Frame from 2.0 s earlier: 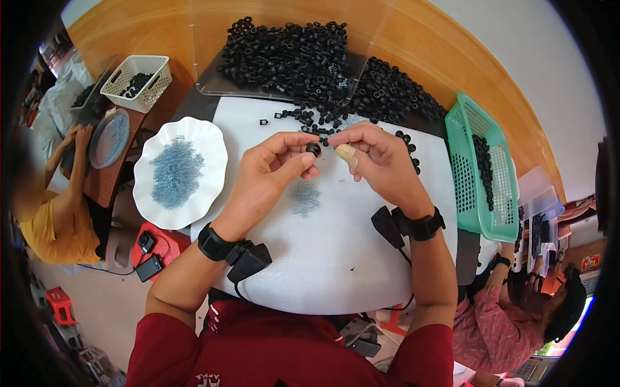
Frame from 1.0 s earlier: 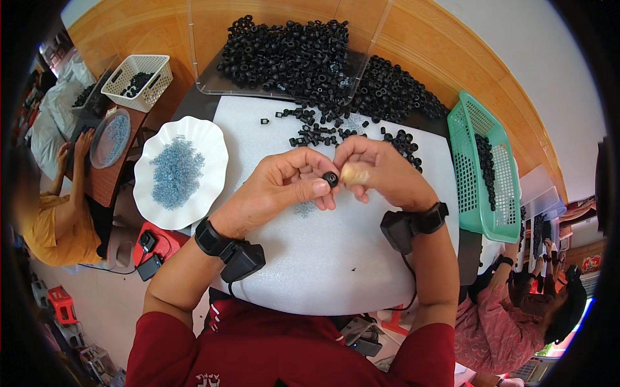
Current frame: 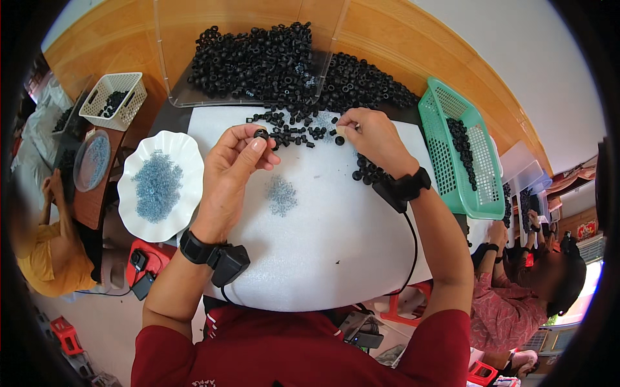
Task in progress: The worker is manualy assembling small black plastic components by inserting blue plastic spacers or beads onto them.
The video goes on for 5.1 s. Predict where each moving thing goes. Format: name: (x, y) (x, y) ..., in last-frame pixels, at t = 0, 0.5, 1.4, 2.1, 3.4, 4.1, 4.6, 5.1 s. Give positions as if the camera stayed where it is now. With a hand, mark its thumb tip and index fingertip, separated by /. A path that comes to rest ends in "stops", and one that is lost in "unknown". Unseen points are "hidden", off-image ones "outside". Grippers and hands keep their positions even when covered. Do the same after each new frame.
round black plastic wheel: (261, 135) (268, 140) (290, 158) (293, 161) (296, 165) (299, 172) (297, 170) (293, 166)
small black plastic insert: (332, 133) (329, 134) (321, 138) (303, 155) (301, 164) (307, 170) (303, 169) (300, 165)
left hand: (258, 140)/(264, 132) (266, 144)/(270, 136) (289, 162)/(294, 152) (292, 165)/(297, 154) (295, 174)/(297, 160) (298, 179)/(300, 168) (297, 178)/(298, 168) (294, 174)/(295, 164)
right hand: (344, 131)/(344, 126) (336, 133)/(334, 128) (328, 140)/(323, 131) (310, 157)/(302, 148) (311, 167)/(302, 157) (316, 173)/(308, 163) (312, 173)/(307, 165) (308, 170)/(305, 165)

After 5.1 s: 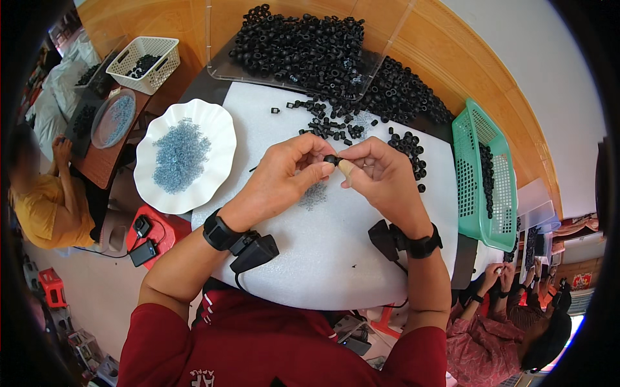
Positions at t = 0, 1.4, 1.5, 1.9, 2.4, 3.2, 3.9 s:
round black plastic wheel: (329, 161) (334, 176) (333, 176) (342, 164) (342, 164) (345, 176) (345, 175)
left hand: (329, 169)/(331, 159) (332, 183)/(336, 176) (332, 183)/(334, 176) (339, 178)/(348, 160) (338, 176)/(347, 155) (340, 188)/(358, 169) (342, 189)/(360, 160)
right hand: (344, 167)/(342, 162) (346, 176)/(334, 179) (345, 175)/(331, 182) (358, 157)/(338, 171) (365, 153)/(340, 168) (367, 175)/(339, 174) (366, 176)/(332, 173)

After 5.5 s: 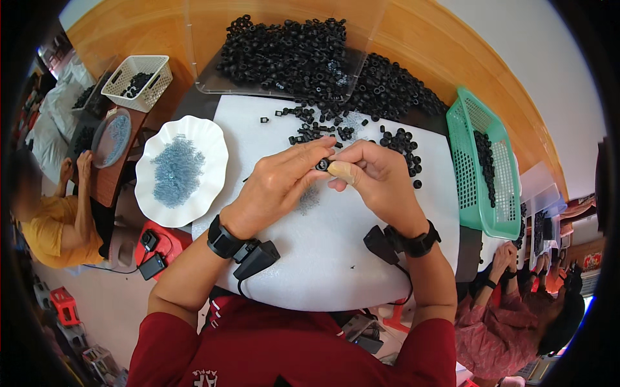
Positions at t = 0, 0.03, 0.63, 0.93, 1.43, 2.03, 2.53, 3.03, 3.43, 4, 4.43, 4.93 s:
round black plastic wheel: (323, 164) (322, 164) (326, 164) (328, 168) (332, 182) (323, 179) (326, 175) (321, 180) (330, 170) (322, 161) stops
left hand: (322, 173)/(330, 148) (321, 174)/(330, 148) (322, 173)/(331, 147) (325, 178)/(332, 150) (325, 189)/(344, 161) (317, 188)/(334, 160) (321, 183)/(337, 158) (317, 187)/(333, 161) (326, 182)/(338, 154) (320, 173)/(323, 153) (320, 170)/(324, 147) (319, 170)/(324, 144)
right hand: (338, 166)/(334, 167) (337, 167)/(334, 167) (339, 164)/(334, 165) (342, 170)/(338, 168) (344, 179)/(324, 177) (335, 172)/(315, 176) (341, 165)/(321, 169) (335, 168)/(314, 176) (344, 158)/(321, 172) (338, 158)/(332, 163) (337, 161)/(331, 157) (339, 162)/(329, 157)

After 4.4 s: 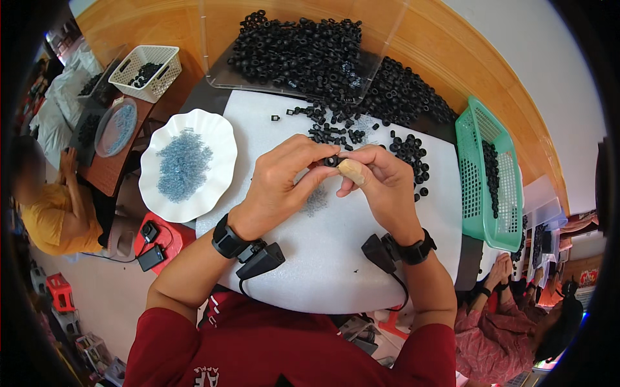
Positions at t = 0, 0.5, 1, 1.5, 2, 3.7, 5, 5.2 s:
right hand: (347, 164)/(341, 160) (350, 165)/(339, 160) (352, 167)/(347, 150) (350, 174)/(350, 154) (350, 172)/(346, 156) (351, 170)/(343, 160) (360, 165)/(349, 158) (362, 164)/(350, 157)

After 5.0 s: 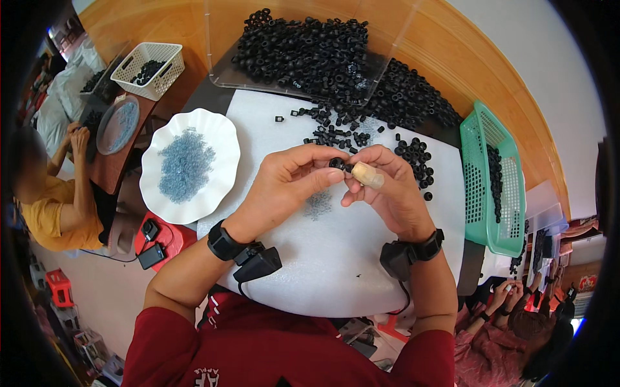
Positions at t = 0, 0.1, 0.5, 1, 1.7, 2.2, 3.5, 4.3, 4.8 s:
round black plastic wheel: (337, 164) (336, 163) (337, 166) (339, 172) (346, 182) (346, 186) (344, 177) (344, 177) (340, 189)
left hand: (337, 177)/(345, 157) (336, 175)/(344, 157) (337, 178)/(346, 158) (339, 183)/(346, 164) (342, 192)/(358, 174) (341, 197)/(356, 179) (341, 185)/(354, 160) (337, 185)/(352, 160) (336, 195)/(354, 172)
right hand: (365, 169)/(354, 161) (367, 169)/(355, 161) (359, 170)/(351, 165) (356, 177)/(350, 169) (364, 183)/(333, 173) (361, 182)/(327, 171) (366, 177)/(349, 176) (360, 174)/(345, 170) (350, 182)/(322, 180)

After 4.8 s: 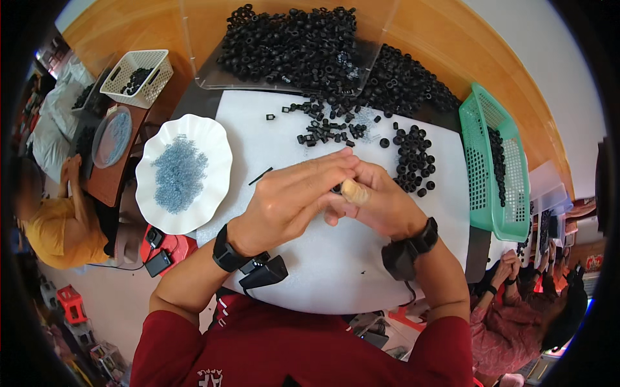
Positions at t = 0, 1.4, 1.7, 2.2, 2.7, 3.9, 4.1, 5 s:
round black plastic wheel: (337, 188) (369, 143) (343, 162) (324, 146) (273, 119) (280, 121) (284, 123) (320, 151)
left hand: (333, 195)/(351, 169) (328, 168)/(339, 149) (335, 173)/(340, 154) (321, 155)/(326, 140) (268, 123)/(277, 108) (272, 123)/(278, 109) (276, 125)/(281, 110) (321, 160)/(324, 143)
right hand: (347, 180)/(318, 179) (377, 158)/(374, 141) (351, 176)/(353, 157) (353, 169)/(350, 151) (361, 170)/(360, 166) (355, 171)/(338, 158) (348, 173)/(333, 163) (351, 166)/(351, 156)

